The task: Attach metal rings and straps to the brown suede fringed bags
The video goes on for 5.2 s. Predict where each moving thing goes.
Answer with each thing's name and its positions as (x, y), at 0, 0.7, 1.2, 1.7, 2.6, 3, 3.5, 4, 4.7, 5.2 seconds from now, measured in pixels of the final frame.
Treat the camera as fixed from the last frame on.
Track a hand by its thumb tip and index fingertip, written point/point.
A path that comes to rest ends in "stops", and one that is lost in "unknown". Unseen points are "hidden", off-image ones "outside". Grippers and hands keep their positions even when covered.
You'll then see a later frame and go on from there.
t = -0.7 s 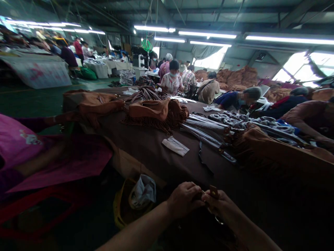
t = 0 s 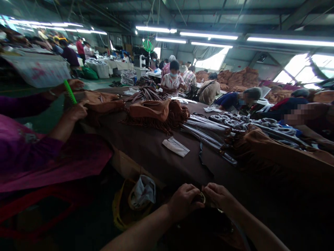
brown suede fringed bag: (205, 227) (208, 233) (209, 231) (209, 236) (199, 238) (198, 243) (197, 246) outside outside outside
brown strap in white wrapping: (239, 230) (240, 224) (247, 227) (247, 236) outside outside outside outside outside outside
left hand: (206, 208)/(202, 195) (208, 222)/(205, 203) (208, 219)/(203, 203) (212, 225)/(203, 208) (203, 206)/(198, 209) (203, 212)/(198, 214) (199, 215)/(196, 215) (210, 231)/(205, 223) (204, 229)/(198, 228) (202, 227)/(198, 224)
right hand: (204, 188)/(208, 196) (204, 196)/(208, 202) (207, 203)/(214, 211) (206, 202)/(215, 210) (202, 205)/(207, 216) (201, 210)/(206, 222) (200, 214)/(205, 230) (214, 219)/(222, 234) (200, 228)/(209, 243) (202, 233)/(213, 250)

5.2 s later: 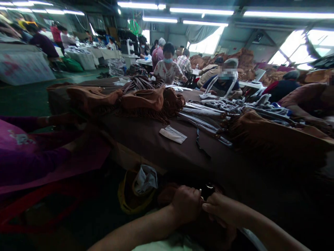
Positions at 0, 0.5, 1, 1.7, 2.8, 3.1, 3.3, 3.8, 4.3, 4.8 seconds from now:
brown suede fringed bag: (198, 227) (198, 227) (198, 219) (208, 213) (205, 221) (217, 211) (216, 212) (221, 211) (225, 217) (232, 218)
brown strap in white wrapping: (252, 237) (245, 237) (239, 224) (228, 180) (257, 159) (261, 155) (225, 181) (223, 176) (204, 167) (193, 168)
left hand: (201, 202)/(198, 200) (199, 217)/(194, 208) (203, 215)/(205, 202) (188, 172)/(184, 164) (228, 164)/(211, 172) (227, 159)/(214, 166) (203, 169)/(202, 172) (201, 166)/(201, 169) (256, 198)/(254, 180) (264, 211)/(248, 199)
right hand: (201, 207)/(211, 219) (198, 211)/(210, 224) (182, 190)/(191, 177) (260, 196)/(254, 200) (252, 241)/(230, 203) (259, 224)/(251, 208) (252, 227)/(244, 206) (269, 198)/(244, 194) (253, 196)/(249, 204) (260, 190)/(249, 201)

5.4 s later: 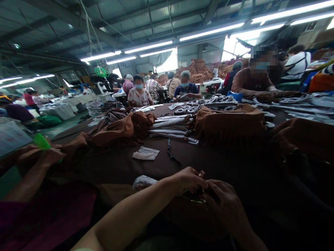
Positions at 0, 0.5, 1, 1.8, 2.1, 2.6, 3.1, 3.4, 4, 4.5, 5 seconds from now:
brown strap in white wrapping: (147, 181) (147, 182) (146, 183) (149, 176) (150, 180) (153, 177) (153, 177) (151, 179) stops
left hand: (208, 187)/(200, 184) (206, 192)/(203, 189) (207, 189)/(201, 187) (210, 184)/(202, 187) (212, 184)/(204, 185) (211, 181)/(207, 188) (209, 185)/(206, 191) (209, 188)/(207, 192) (210, 178)/(206, 189) (207, 182)/(204, 189) (208, 184)/(203, 190)

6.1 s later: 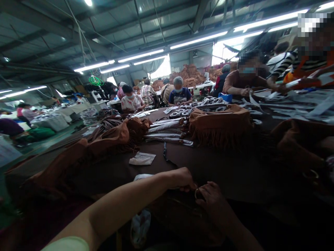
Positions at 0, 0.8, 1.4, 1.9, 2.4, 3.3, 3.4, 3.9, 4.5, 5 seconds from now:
brown suede fringed bag: (183, 215) (181, 214) (179, 216) (178, 216) (176, 216) (176, 218) (176, 218) (176, 218) (173, 223) (179, 228)
brown strap in white wrapping: (144, 177) (142, 180) (139, 179) (140, 177) (142, 172) (140, 177) (140, 176) (140, 179) (137, 179) (138, 198)
left hand: (198, 189)/(194, 190) (199, 188)/(194, 190) (197, 185)/(189, 191) (196, 189)/(186, 193) (188, 199)/(182, 198) (191, 204)/(182, 204) (191, 204)/(184, 204) (191, 207)/(183, 209) (187, 219)/(178, 216) (196, 208)/(188, 219)
right hand: (198, 196)/(197, 195) (195, 196)/(196, 189) (193, 200)/(192, 194) (193, 203)/(191, 196) (192, 212)/(188, 203) (193, 216)/(188, 207) (194, 216)/(189, 207) (196, 212)/(191, 204) (190, 223)/(192, 218) (193, 213)/(193, 209)

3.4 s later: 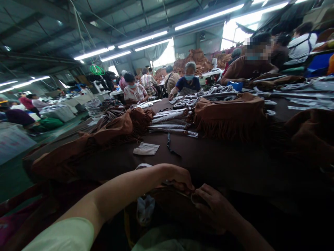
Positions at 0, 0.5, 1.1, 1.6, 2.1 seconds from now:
brown suede fringed bag: (180, 206) (180, 206) (177, 211) (183, 216) (184, 213)
brown strap in white wrapping: (144, 166) (144, 169) (141, 169) (142, 187) (144, 208)
left hand: (196, 194)/(188, 194) (195, 197)/(187, 198) (191, 209)/(182, 205) (201, 199)/(192, 208) (199, 197)/(191, 201)
right hand: (198, 206)/(193, 197) (199, 202)/(195, 194) (194, 211)/(196, 207) (197, 203)/(197, 199) (198, 197)/(195, 186)

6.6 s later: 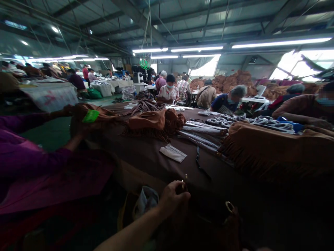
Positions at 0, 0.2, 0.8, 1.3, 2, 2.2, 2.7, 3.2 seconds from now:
brown suede fringed bag: (205, 224) (207, 234) (203, 242) (203, 245) (201, 249) outside stops
left hand: (191, 194)/(187, 187) (203, 217)/(196, 199) (203, 221)/(200, 203) (208, 228)/(207, 206) (204, 234)/(199, 201) (204, 239)/(200, 201) (205, 230)/(202, 210) (209, 231)/(206, 217)

